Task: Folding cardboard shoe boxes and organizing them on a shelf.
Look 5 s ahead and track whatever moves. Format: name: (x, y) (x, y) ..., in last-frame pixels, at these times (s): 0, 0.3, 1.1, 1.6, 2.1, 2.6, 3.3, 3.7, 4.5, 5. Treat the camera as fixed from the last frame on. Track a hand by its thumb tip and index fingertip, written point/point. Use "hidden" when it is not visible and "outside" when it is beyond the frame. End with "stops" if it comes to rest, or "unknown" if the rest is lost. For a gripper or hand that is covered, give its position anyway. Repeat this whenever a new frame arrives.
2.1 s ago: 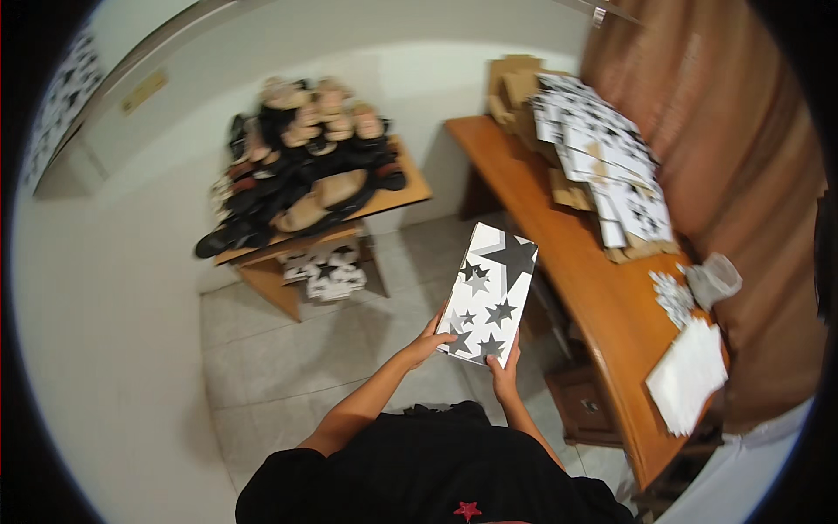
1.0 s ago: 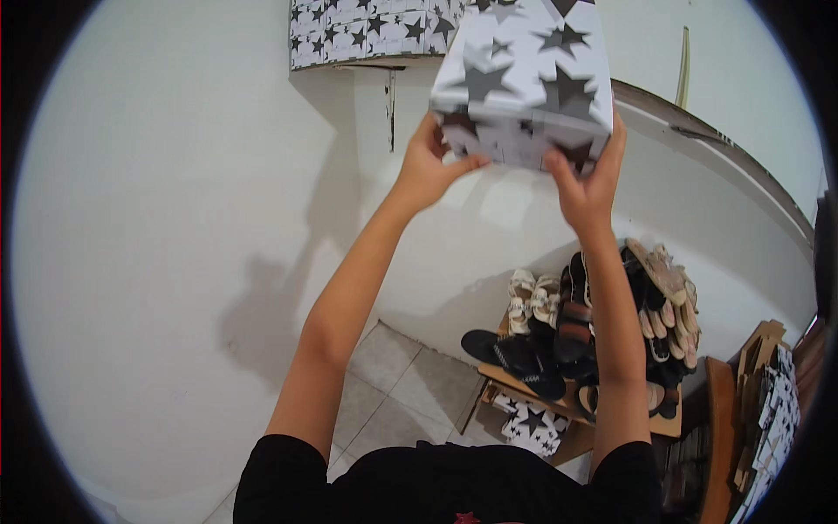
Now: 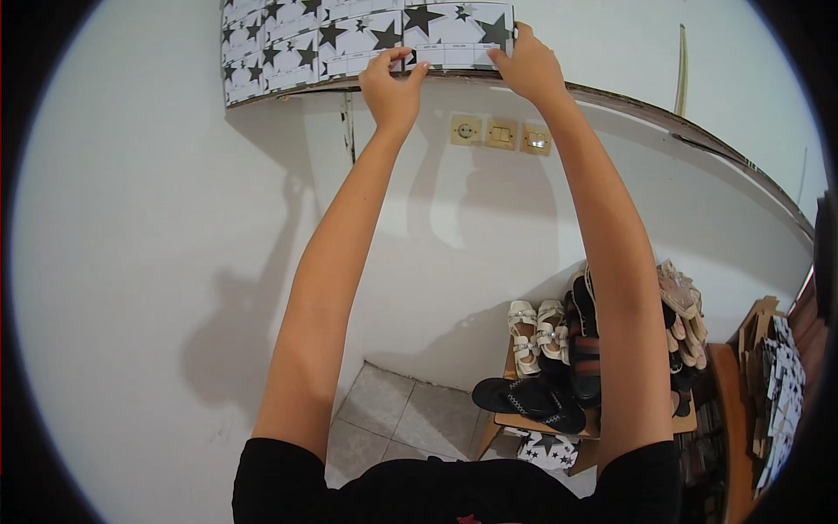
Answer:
left hand: (427, 64)/(408, 54) (437, 71)/(425, 59) (745, 431)/(746, 431) (737, 488)/(741, 479) (773, 416)/(779, 402) (780, 397)/(779, 395) unknown
right hand: (492, 51)/(519, 28) (498, 57)/(520, 37) (736, 458)/(740, 447) (736, 490)/(745, 484) unknown

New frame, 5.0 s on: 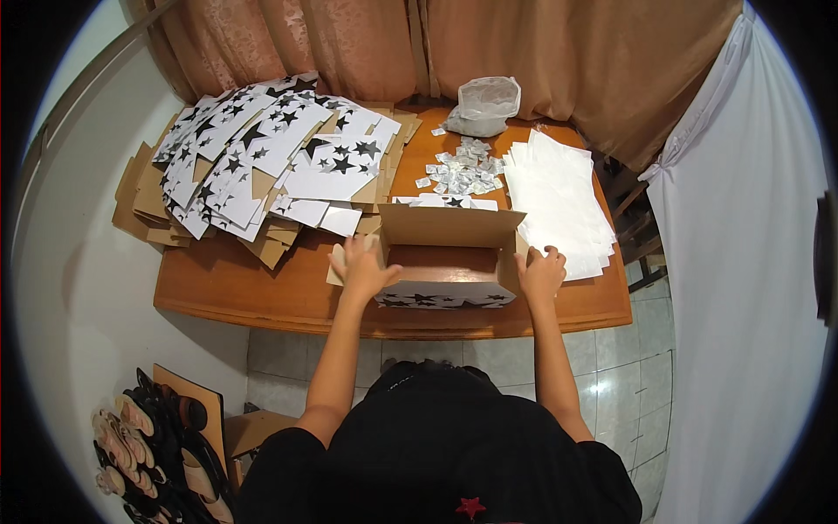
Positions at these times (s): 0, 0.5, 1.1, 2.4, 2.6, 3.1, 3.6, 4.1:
left hand: (398, 271)/(369, 238) (412, 294)/(374, 237) (415, 297)/(414, 254) (432, 309)/(436, 261) (433, 310)/(432, 263) (368, 273)/(338, 251) (402, 284)/(403, 276) (407, 284)/(408, 284)
right hand: (522, 259)/(535, 253) (519, 261)/(527, 228) (512, 281)/(513, 249) (498, 266)/(509, 246) (478, 273)/(501, 234) (473, 276)/(502, 228) (468, 271)/(492, 231) (468, 269)/(495, 233)

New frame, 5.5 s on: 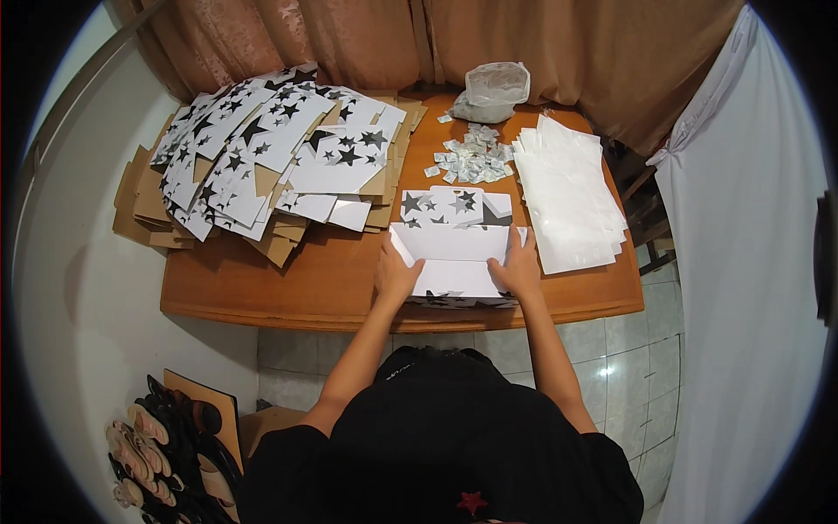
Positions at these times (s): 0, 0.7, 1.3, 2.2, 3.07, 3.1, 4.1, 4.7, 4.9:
star-patterned shoe box: (457, 253) (456, 253) (457, 256) (473, 230) (455, 220) (457, 219) (450, 230) (450, 221) (450, 221)
left hand: (418, 261)/(390, 235) (452, 263)/(450, 224) (456, 258)/(463, 226) (413, 261)/(402, 218) (481, 291)/(483, 265) (461, 273)/(458, 247) (393, 259)/(391, 240) (476, 237)/(481, 213) (523, 247)/(528, 227)
right hand: (495, 260)/(517, 225) (499, 258)/(530, 229) (506, 257)/(533, 237) (528, 243)/(558, 230) (513, 236)/(516, 238) (513, 237)/(513, 236) (496, 228)/(516, 210) (530, 241)/(549, 226) (540, 273)/(556, 246)

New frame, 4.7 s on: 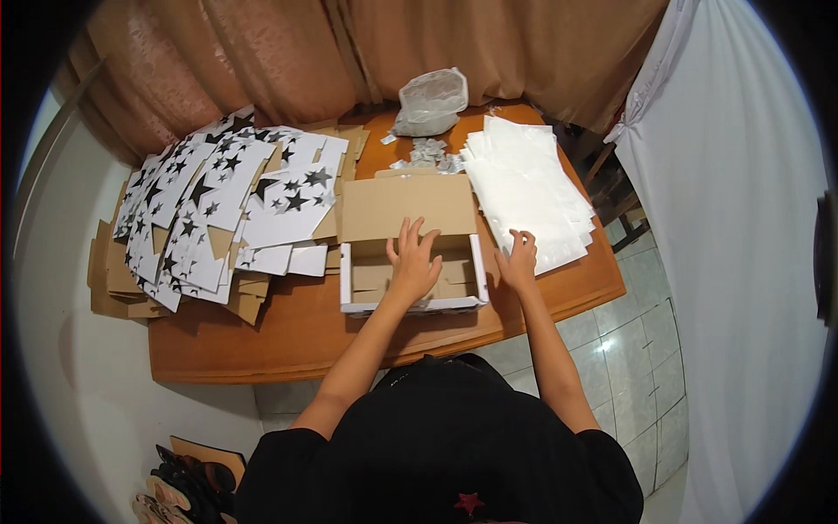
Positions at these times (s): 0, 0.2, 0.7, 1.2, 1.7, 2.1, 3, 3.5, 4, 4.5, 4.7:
white tissue paper sheet: (526, 191) (526, 191) (537, 193) (492, 181) (417, 247) (407, 260) (412, 245) (412, 240) (402, 244) (398, 257) (398, 257)
left hand: (437, 261)/(438, 235) (487, 260)/(490, 238) (502, 217)/(506, 212) (444, 200)/(450, 201) (374, 260)/(370, 248) (375, 279)/(372, 263) (448, 283)/(426, 286) (446, 291)/(429, 293) (406, 227)/(400, 209) (438, 243)/(439, 207) (439, 249)/(439, 209)
right hand: (495, 251)/(512, 230) (512, 279)/(523, 249) (536, 251)/(539, 246) (483, 266)/(484, 256) (410, 271)/(408, 256) (422, 247)/(418, 223) (427, 240)/(423, 215) (445, 237)/(451, 204) (449, 217)/(470, 190) (456, 187)/(454, 177) (454, 190)/(451, 185)

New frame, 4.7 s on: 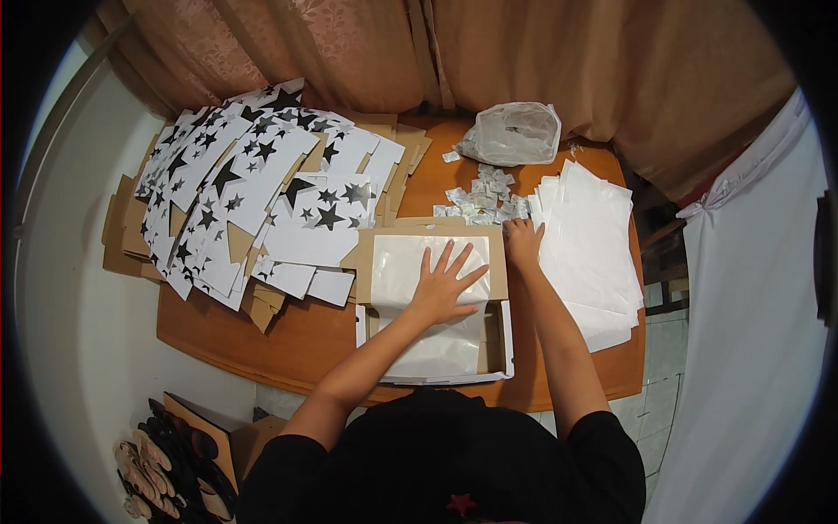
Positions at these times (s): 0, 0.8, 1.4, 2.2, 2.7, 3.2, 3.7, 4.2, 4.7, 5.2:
star-patterned shoe box: (433, 305) (433, 305) (433, 305) (433, 305) (433, 305) (433, 305) (433, 299) (438, 329) (436, 332) (463, 302)
white tissue paper sheet: (428, 304) (428, 304) (433, 297) (436, 315) (433, 335) (437, 344) (430, 351) (430, 351) hidden hidden
small silica gel packet: (513, 220) (460, 303) (444, 344) (444, 344) hidden hidden hidden hidden hidden hidden
left hand: (475, 309)/(487, 268) (453, 306)/(451, 255) (394, 262)/(365, 230) (386, 281)/(384, 271) (379, 327)/(386, 328) (410, 337)/(407, 324) (376, 314)/(363, 298) (331, 292)/(354, 276) (405, 370)/(384, 342) (431, 343)/(421, 325)
right hand: (509, 234)/(507, 227) (473, 301)/(471, 282) (477, 269)/(497, 243) (496, 282)/(499, 278) (514, 309)/(495, 306) (477, 330)/(470, 310) (495, 261)/(508, 249) (557, 278)/(522, 285) (480, 365)/(497, 332) (486, 332)/(508, 316)

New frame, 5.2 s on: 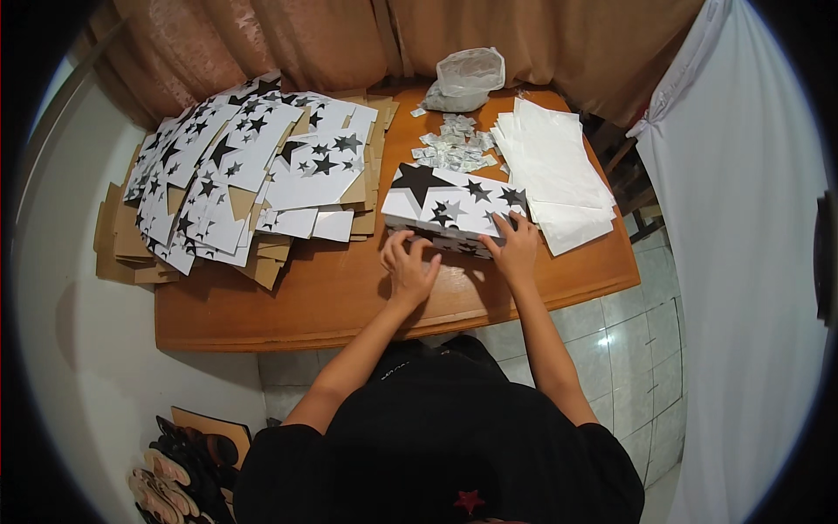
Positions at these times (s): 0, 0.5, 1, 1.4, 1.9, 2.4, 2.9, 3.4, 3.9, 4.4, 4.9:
star-patterned shoe box: (456, 210) (464, 191) (465, 193) (465, 192) (464, 190) (463, 192) (465, 194) (466, 195) (464, 194) (462, 209) (462, 243)
left hand: (435, 256)/(423, 239) (448, 242)/(440, 212) (440, 247)/(444, 223) (436, 246)/(444, 225) (434, 225)/(438, 205) (442, 225)/(441, 210) (454, 223)/(448, 211) (457, 225)/(451, 208) (457, 225)/(450, 209) (447, 240)/(425, 219) (460, 293)/(432, 278)
right hand: (483, 236)/(498, 217) (490, 217)/(503, 204) (488, 225)/(502, 211) (488, 224)/(502, 212) (492, 229)/(500, 214) (489, 232)/(498, 214) (469, 225)/(475, 219) (468, 223)/(474, 217) (467, 222)/(476, 215) (509, 199)/(521, 187) (489, 269)/(493, 252)

